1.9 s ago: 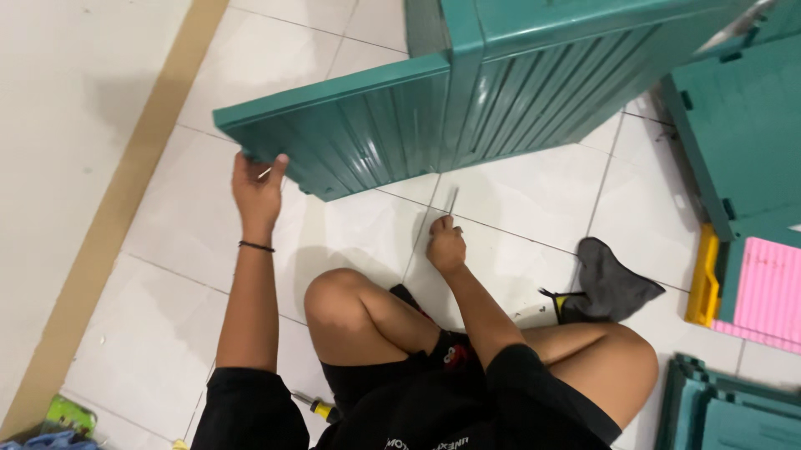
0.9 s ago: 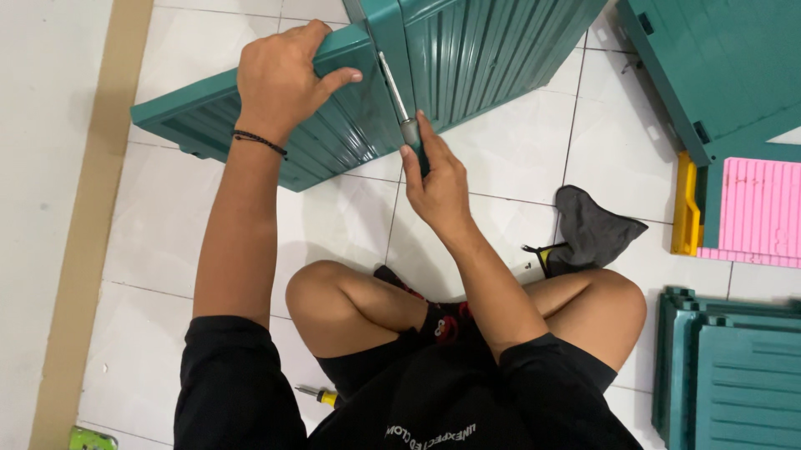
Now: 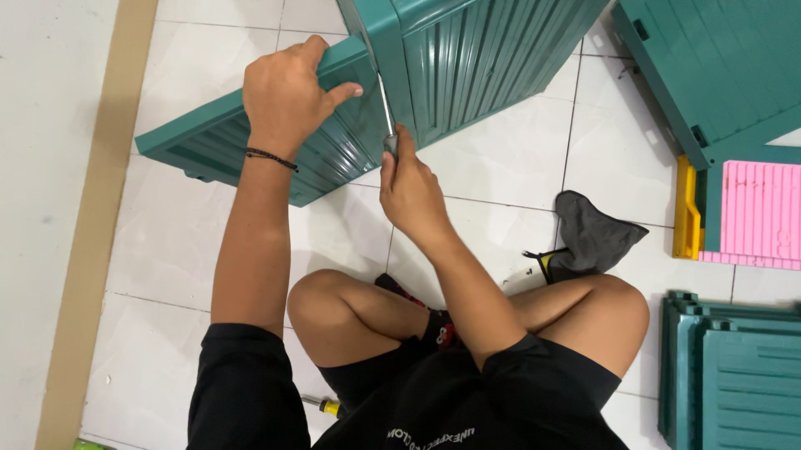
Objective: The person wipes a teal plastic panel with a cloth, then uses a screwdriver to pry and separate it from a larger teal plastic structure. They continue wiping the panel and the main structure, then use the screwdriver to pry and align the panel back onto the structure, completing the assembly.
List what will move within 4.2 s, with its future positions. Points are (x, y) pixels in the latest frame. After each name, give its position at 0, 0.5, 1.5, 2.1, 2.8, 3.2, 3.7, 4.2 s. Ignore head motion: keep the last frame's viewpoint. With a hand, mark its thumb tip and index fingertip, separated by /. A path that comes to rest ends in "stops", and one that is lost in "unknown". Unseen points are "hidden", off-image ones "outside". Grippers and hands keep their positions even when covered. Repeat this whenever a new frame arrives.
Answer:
screwdriver with grey-green handle: (389, 130) (420, 109) (394, 139) (410, 142) (397, 156) (385, 142) (383, 136) (400, 137)
left hand: (361, 94)/(321, 65) (354, 95)/(313, 65) (354, 96)/(307, 76) (343, 89)/(300, 71) (372, 81)/outside (372, 64)/outside (373, 50)/outside (371, 46)/outside
right hand: (388, 157)/(399, 126) (437, 120)/(423, 106) (395, 165)/(398, 138) (415, 154)/(409, 140) (397, 170)/(398, 144) (384, 169)/(387, 140) (390, 162)/(388, 134) (405, 146)/(397, 123)

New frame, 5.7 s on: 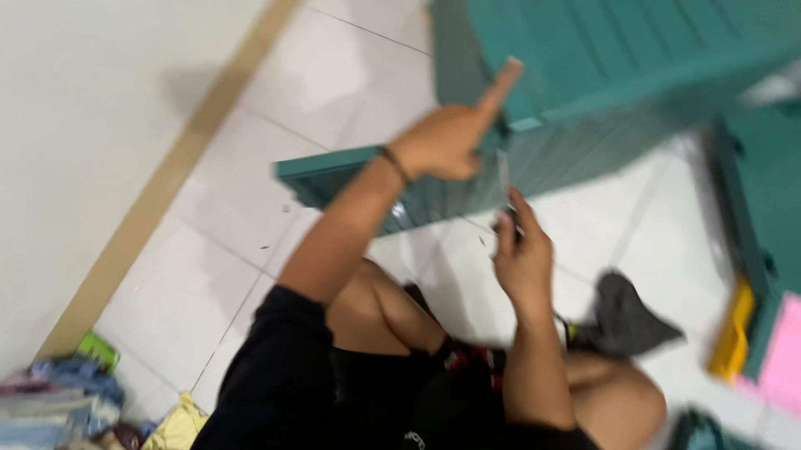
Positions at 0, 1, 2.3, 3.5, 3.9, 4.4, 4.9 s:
teal ribbed plastic panel: (400, 190) (413, 179) (409, 188) (447, 190) (447, 190) (447, 190) (405, 187)
screwdriver with grey-green handle: (508, 202) (495, 162) (490, 206) (475, 211) (471, 210) (475, 211) (503, 254)
left hand: (465, 159)/(506, 64) (462, 152)/(491, 53) (439, 177)/(424, 138) (481, 172)/(486, 69) (486, 161)/(534, 84) (488, 156)/(537, 83) (422, 183)/(416, 118)
right hand: (501, 219)/(509, 192) (487, 190)/(497, 154) (485, 216)/(489, 197) (472, 219)/(475, 214) (469, 219)/(474, 220) (475, 215)/(481, 213) (501, 258)/(506, 252)

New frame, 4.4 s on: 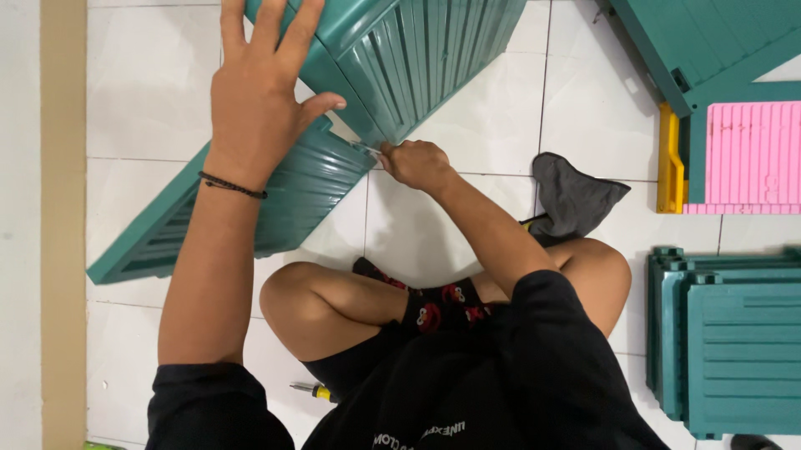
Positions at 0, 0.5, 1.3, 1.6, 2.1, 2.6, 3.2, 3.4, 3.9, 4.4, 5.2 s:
teal ribbed plastic panel: (263, 200) (248, 190) (318, 248) (413, 209) (451, 168) (420, 168) (485, 134) (478, 136) (482, 129) (489, 130) (482, 161)
screwdriver with grey-green handle: (379, 154) (430, 182) (433, 180) (451, 205) (451, 205) (487, 190) (645, 216) (638, 214) (643, 226) stops
dark grey cloth with yellow underside: (572, 198) (572, 198) (572, 198) (572, 198) (572, 198) (572, 198) (572, 198) (572, 198) (562, 198) (439, 165) (493, 142)
left hand: (330, 107)/outside (284, 166)/(230, 97) (209, 284)/(189, 300) (314, 245)/(286, 243) (353, 226)/(326, 240) (320, 232)/(288, 252) (386, 200)/(362, 214) (387, 198)/(367, 211) (390, 196)/(379, 190) (393, 201)/(387, 201) (386, 205)/(364, 169)
right hand: (381, 158)/(389, 152) (430, 188)/(434, 178) (444, 191)/(452, 158) (549, 166)/(557, 140) (544, 172)/(548, 164) (500, 204)/(506, 191) (633, 231)/(657, 216) (613, 214)/(643, 199) (569, 182)/(583, 176) (472, 166)/(449, 135) (521, 157)/(507, 121)

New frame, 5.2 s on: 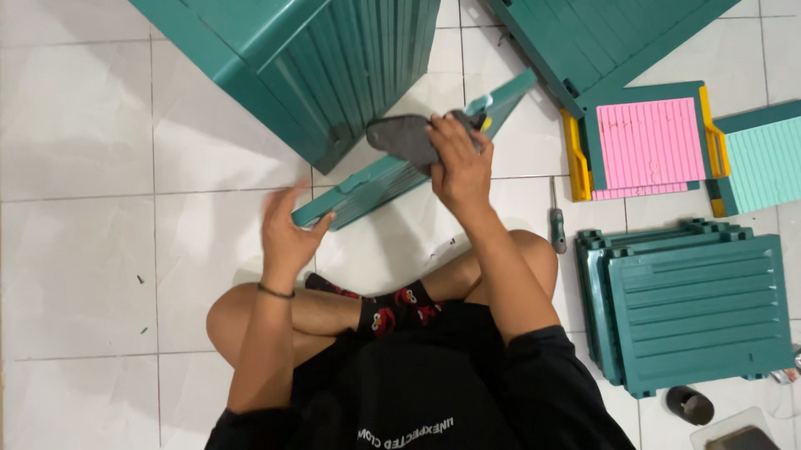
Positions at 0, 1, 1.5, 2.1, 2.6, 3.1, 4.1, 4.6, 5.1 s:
teal ribbed plastic panel: (413, 162) (414, 159) (411, 165) (369, 152) (414, 134) (385, 143) (378, 161) (370, 178) (386, 156)
dark grey cloth with yellow underside: (416, 138) (552, 67) (568, 95) (401, 146) (301, 190) (335, 184) (398, 119) (432, 119) (361, 221)
left hand: (334, 214)/(310, 182) (386, 179)/(371, 168) (370, 183)/(364, 146) (302, 199)/(290, 180) (333, 213)/(335, 193) (306, 190)/(298, 173) (300, 189)/(291, 172) (289, 199)/(282, 182) (297, 195)/(295, 189)
right hand: (448, 161)/(431, 131) (532, 100)/(528, 67) (544, 129)/(576, 106) (414, 180)/(413, 164) (345, 218)/(326, 212) (346, 229)/(338, 218) (370, 167)/(368, 156) (413, 168)/(404, 144) (369, 264)/(350, 247)

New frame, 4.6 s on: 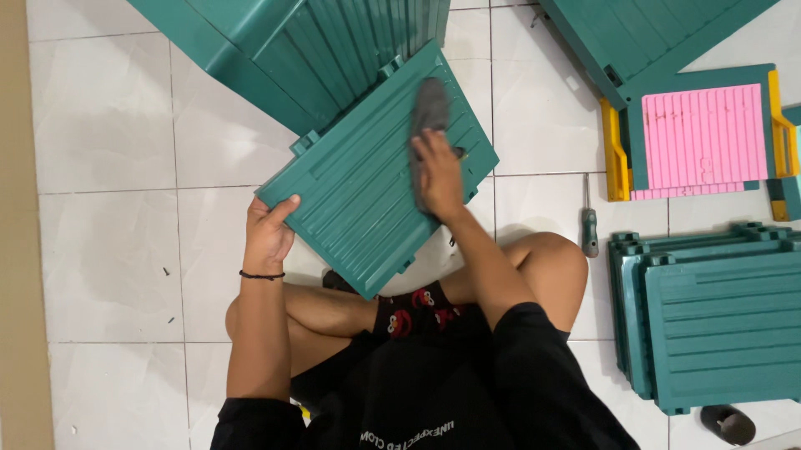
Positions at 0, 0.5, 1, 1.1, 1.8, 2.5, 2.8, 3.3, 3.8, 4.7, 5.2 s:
teal ribbed plastic panel: (378, 175) (398, 149) (430, 152) (424, 161) (402, 178) (398, 182) (407, 184) (409, 193) (412, 188) (403, 183) (414, 182)
dark grey cloth with yellow underside: (431, 131) (362, 226) (381, 239) (380, 237) (392, 184) (477, 130) (372, 193) (469, 123) (394, 173) (511, 169) (438, 220)
left hand: (295, 198)/(288, 180) (306, 191)/(304, 184) (351, 215)/(366, 211) (348, 222)/(362, 211) (350, 223)/(345, 220) (341, 228)/(344, 226) (334, 232)/(347, 234) (338, 231)/(345, 234) (367, 235)/(320, 228) (411, 243)/(352, 204) (389, 255)/(351, 200)
right hand: (424, 163)/(415, 138) (379, 260)/(359, 243) (389, 247)/(371, 228) (389, 244)/(376, 224) (393, 217)/(387, 190) (475, 146)/(476, 119) (382, 229)/(373, 203) (453, 144)/(461, 116) (375, 193)/(374, 163) (487, 166)/(508, 148) (400, 236)/(421, 211)

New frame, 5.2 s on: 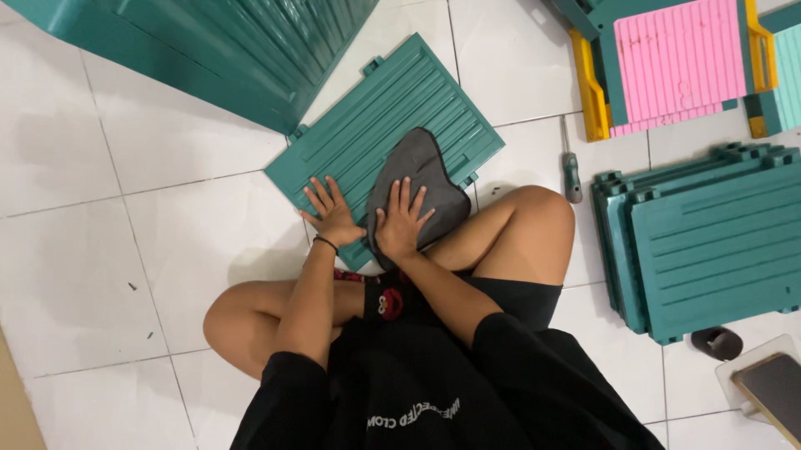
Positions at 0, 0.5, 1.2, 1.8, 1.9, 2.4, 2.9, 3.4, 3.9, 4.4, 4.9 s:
teal ribbed plastic panel: (386, 153) (371, 150) (394, 150) (383, 124) (383, 125) (406, 104) (401, 83) (393, 87) (398, 82) (371, 122) (312, 141)
dark grey cloth with yellow underside: (416, 190) (474, 135) (524, 88) (508, 74) (508, 72) (527, 111) (381, 102) (398, 73) (313, 146) (392, 74) (433, 85)
left hand: (369, 233)/(320, 180) (361, 226)/(304, 222) (331, 246)/(300, 196) (359, 247)/(335, 188) (353, 234)/(339, 188) (301, 198)/(307, 180) (293, 188)/(300, 171) (288, 185)/(297, 165) (289, 185)/(287, 181) (270, 178)/(277, 162) (315, 129)/(293, 117)
right hand: (377, 211)/(396, 183) (471, 137)/(487, 117) (543, 70)/(547, 65) (530, 46)/(536, 37) (529, 43)/(538, 33) (558, 101)/(591, 70) (397, 147)/(370, 109) (392, 127)/(384, 81) (322, 193)/(296, 189) (385, 122)/(362, 101) (456, 104)/(467, 80)

